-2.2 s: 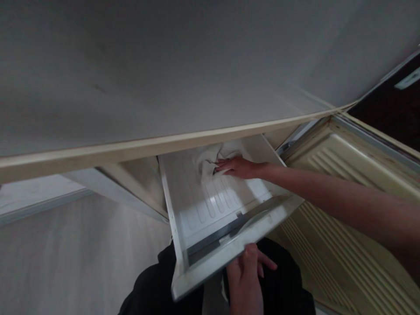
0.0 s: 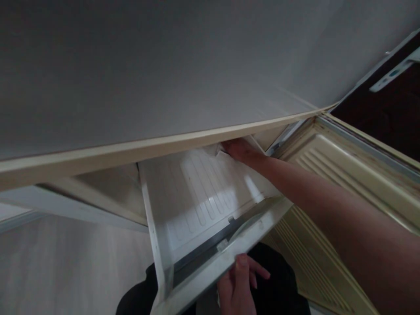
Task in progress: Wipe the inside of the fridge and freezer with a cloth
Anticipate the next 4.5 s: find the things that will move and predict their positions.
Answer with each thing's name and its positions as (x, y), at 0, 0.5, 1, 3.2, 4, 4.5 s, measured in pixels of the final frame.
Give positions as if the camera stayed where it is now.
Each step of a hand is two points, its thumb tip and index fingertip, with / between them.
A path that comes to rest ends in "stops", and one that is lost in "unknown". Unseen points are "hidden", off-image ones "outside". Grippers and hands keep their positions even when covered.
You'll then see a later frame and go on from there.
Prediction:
white cloth: (220, 151) (229, 167) hidden hidden (298, 302) (305, 304)
translucent plastic freezer drawer: (207, 214) (206, 213) (208, 217) (226, 202) (211, 169) (203, 161)
left hand: (239, 249)/(259, 271) (240, 247)/(261, 275) (240, 250)/(262, 271) (244, 234)/(246, 226) (205, 166)/(219, 167) (212, 177)/(212, 165)
right hand: (228, 147)/(219, 142) (242, 169)/(238, 169) unknown

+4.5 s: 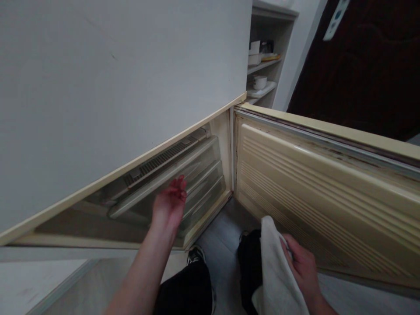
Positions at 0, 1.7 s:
white cloth: (277, 270) (306, 265)
translucent plastic freezer drawer: (199, 189) (202, 224)
left hand: (180, 192)/(178, 182) (213, 242)/(218, 241)
right hand: (279, 243)/(273, 249) (300, 232)/(300, 237)

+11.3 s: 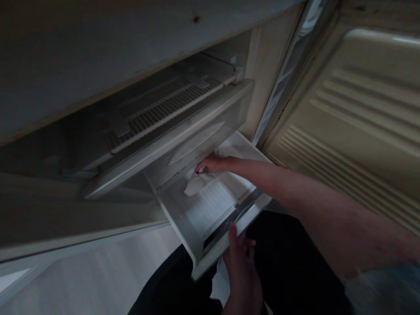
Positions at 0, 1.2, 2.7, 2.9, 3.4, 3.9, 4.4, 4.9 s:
white cloth: (198, 181) (195, 167) (229, 174) (241, 191) (221, 216) (305, 219) (301, 218) (320, 214)
translucent plastic freezer drawer: (213, 201) (213, 199) (214, 198) (211, 197) (217, 197) (214, 190) (203, 173) (198, 168)
left hand: (232, 224)/(239, 225) (232, 224)/(237, 227) (234, 225)/(239, 224) (233, 225)/(236, 222) (234, 224)/(234, 219) (219, 207)/(226, 203) (204, 180)/(205, 171) unknown
right hand: (205, 170)/(197, 173) (201, 160)/(198, 160) (242, 168)/(239, 169) (260, 182)/(258, 184) (229, 204)/(229, 204) (336, 204)/(320, 211) (313, 195)/(302, 206) (335, 190)/(319, 202)

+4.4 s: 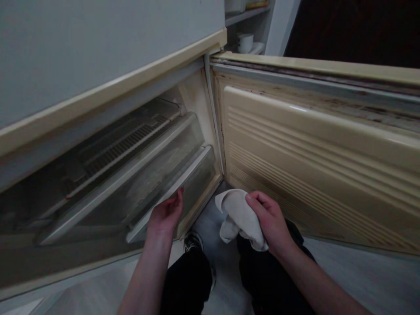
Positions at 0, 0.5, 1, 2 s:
white cloth: (241, 217) (257, 210) (268, 204) (268, 200)
translucent plastic freezer drawer: (196, 192) (196, 192) (185, 183) (191, 204)
right hand: (245, 195)/(246, 206) (261, 188)/(260, 199) (270, 185)/(272, 195) (273, 182)/(275, 188)

